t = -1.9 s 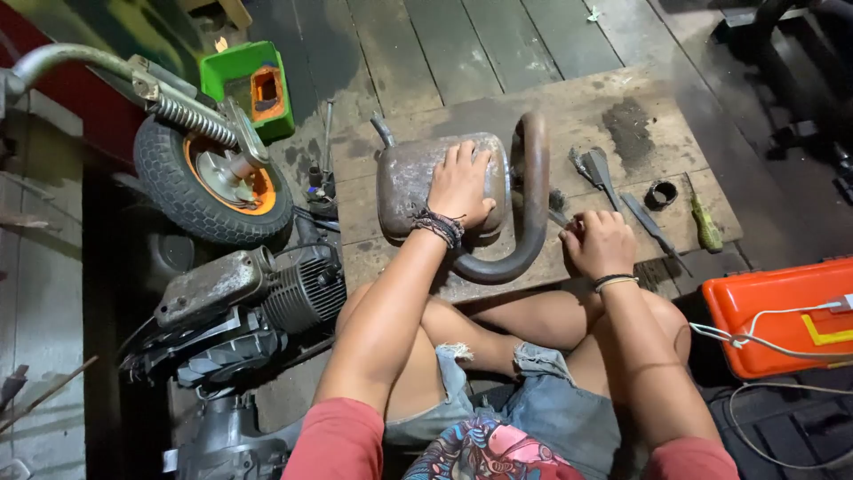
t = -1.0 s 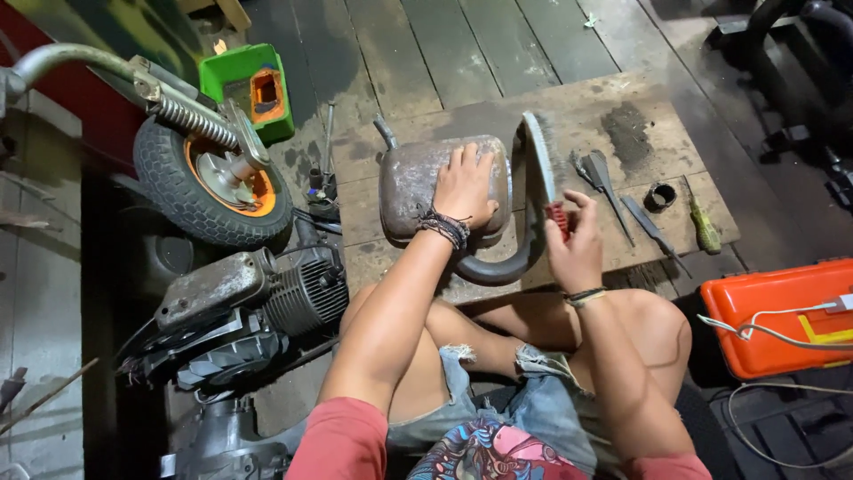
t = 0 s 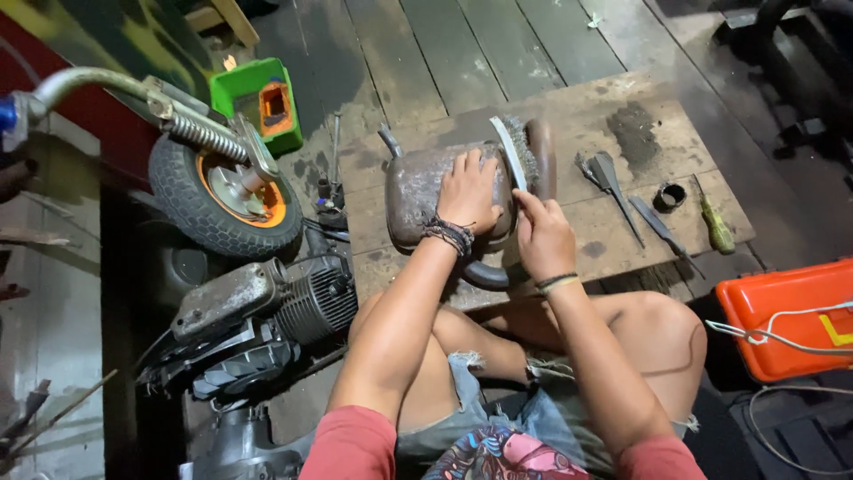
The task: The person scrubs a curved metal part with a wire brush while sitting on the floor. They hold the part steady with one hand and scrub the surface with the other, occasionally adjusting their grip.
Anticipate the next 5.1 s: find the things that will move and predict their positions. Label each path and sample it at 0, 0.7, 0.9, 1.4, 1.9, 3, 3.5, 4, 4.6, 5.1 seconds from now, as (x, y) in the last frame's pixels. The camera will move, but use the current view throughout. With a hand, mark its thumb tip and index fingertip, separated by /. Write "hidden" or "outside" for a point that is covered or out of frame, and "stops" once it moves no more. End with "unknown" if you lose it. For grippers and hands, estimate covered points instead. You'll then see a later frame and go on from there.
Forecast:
wire brush with red and grey handle: (518, 173) (523, 153) (522, 178) (524, 179) (521, 174) (523, 156) (525, 166) (524, 170) (524, 178) (523, 183)
right hand: (523, 215)/(515, 192) (521, 192)/(518, 169) (524, 221)/(520, 196) (527, 223)/(522, 199) (523, 216)/(520, 192) (526, 196)/(521, 171) (532, 207)/(526, 182) (531, 213)/(524, 188) (533, 223)/(526, 196) (532, 223)/(524, 198)

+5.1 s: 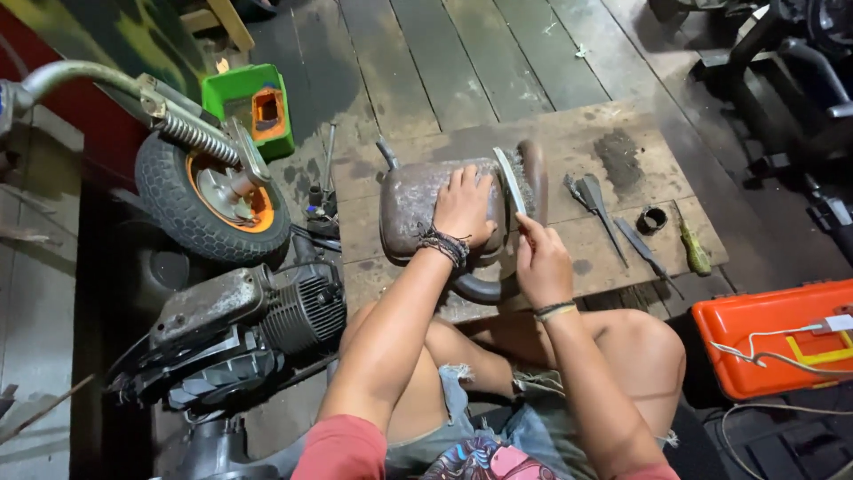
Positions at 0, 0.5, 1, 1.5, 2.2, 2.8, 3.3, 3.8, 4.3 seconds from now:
wire brush with red and grey handle: (517, 200) (518, 189) (520, 182) (516, 166) (529, 169) (605, 157) (574, 149) (552, 158) (548, 177)
right hand: (526, 239)/(518, 215) (524, 230)/(518, 205) (525, 223)/(521, 198) (517, 203)/(515, 180) (532, 207)/(526, 182) (596, 183)/(612, 166) (576, 193)/(578, 158) (562, 206)/(555, 173) (564, 225)/(554, 192)

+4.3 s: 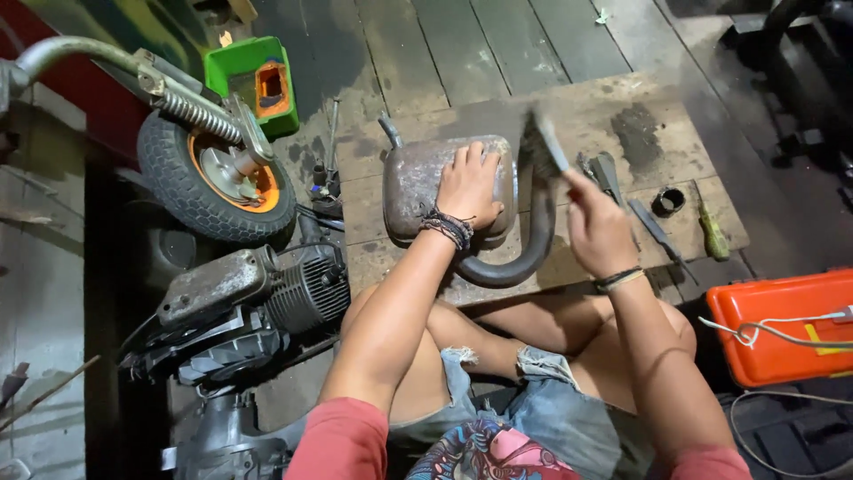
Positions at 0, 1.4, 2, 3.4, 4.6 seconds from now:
wire brush with red and grey handle: (558, 156) (582, 167) (526, 153) (535, 178) (540, 199)
right hand: (574, 207)/(564, 173) (575, 217)/(582, 180) (531, 208)/(528, 165) (535, 229)/(539, 186) (540, 247)/(544, 205)

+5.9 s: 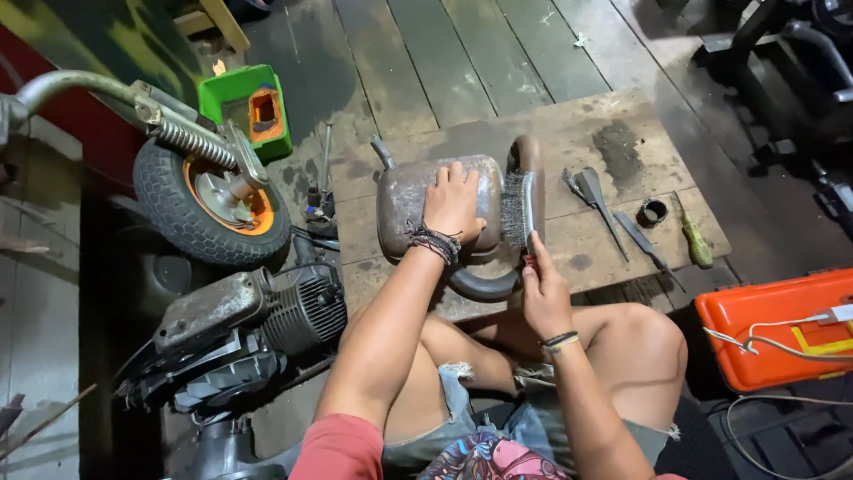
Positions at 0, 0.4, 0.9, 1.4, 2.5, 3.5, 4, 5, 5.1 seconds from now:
wire brush with red and grey handle: (528, 224) (520, 222) (527, 202) (522, 200) (526, 197) (520, 216) (525, 203) (525, 192) (516, 193)
right hand: (528, 271)/(530, 230) (522, 272)/(525, 231) (530, 249)/(532, 207) (522, 249)/(524, 208) (529, 242)/(531, 201) (517, 266)/(523, 224) (523, 250)/(528, 208) (524, 239)/(528, 197) (519, 242)/(522, 200)

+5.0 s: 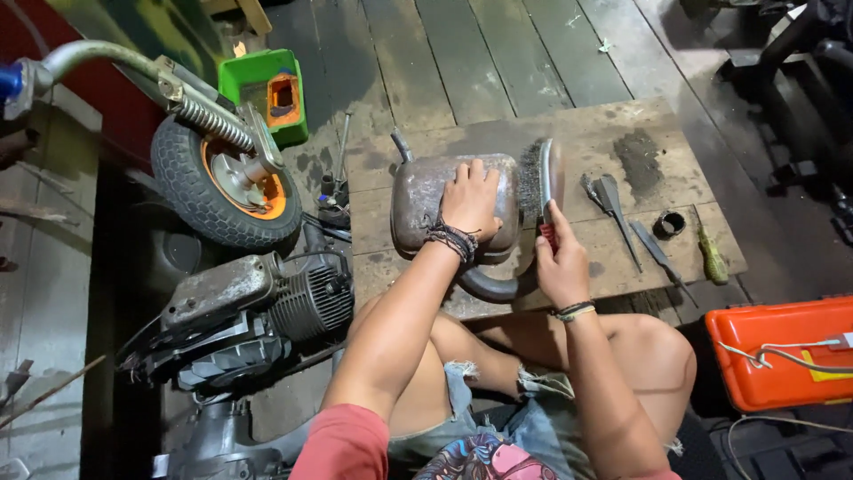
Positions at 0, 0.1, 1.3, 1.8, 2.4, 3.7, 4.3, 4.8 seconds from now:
wire brush with red and grey handle: (545, 193) (537, 194) (542, 185) (543, 192) (539, 212) (541, 233) (542, 227) (537, 219)
right hand: (541, 241)/(548, 199) (536, 244)/(542, 201) (542, 231)/(547, 189) (545, 233)/(550, 193) (534, 259)/(544, 218) (532, 279)/(547, 240) (534, 273)/(548, 233) (532, 266)/(544, 226)

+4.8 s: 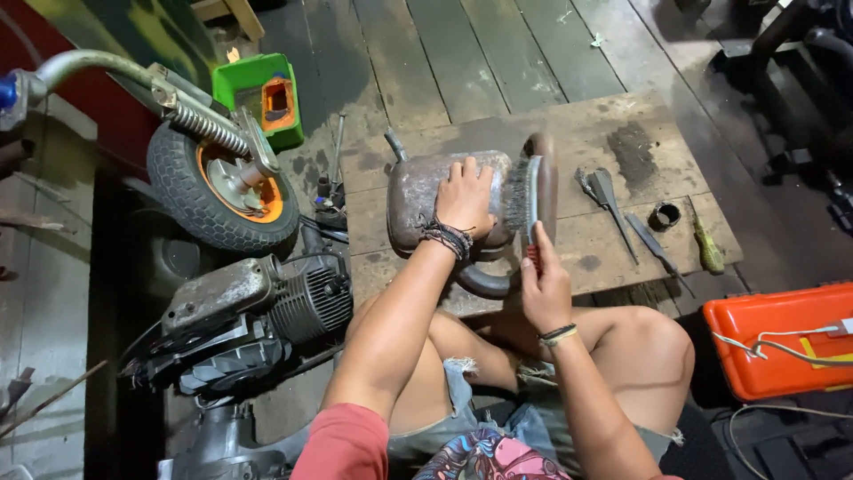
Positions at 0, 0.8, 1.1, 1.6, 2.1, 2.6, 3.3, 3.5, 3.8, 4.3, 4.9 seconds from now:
wire brush with red and grey handle: (530, 213) (539, 198) (536, 193) (533, 180) (538, 178) (526, 190) (531, 201) (534, 202) (537, 210) (538, 220) (538, 200)
right hand: (527, 261)/(537, 220) (533, 243)/(540, 202) (532, 239)/(539, 196) (534, 225)/(537, 184) (538, 222)/(543, 182) (526, 239)/(530, 197) (532, 250)/(538, 208) (534, 253)/(540, 210) (536, 260)/(541, 217) (532, 266)/(542, 227) (529, 244)/(541, 204)

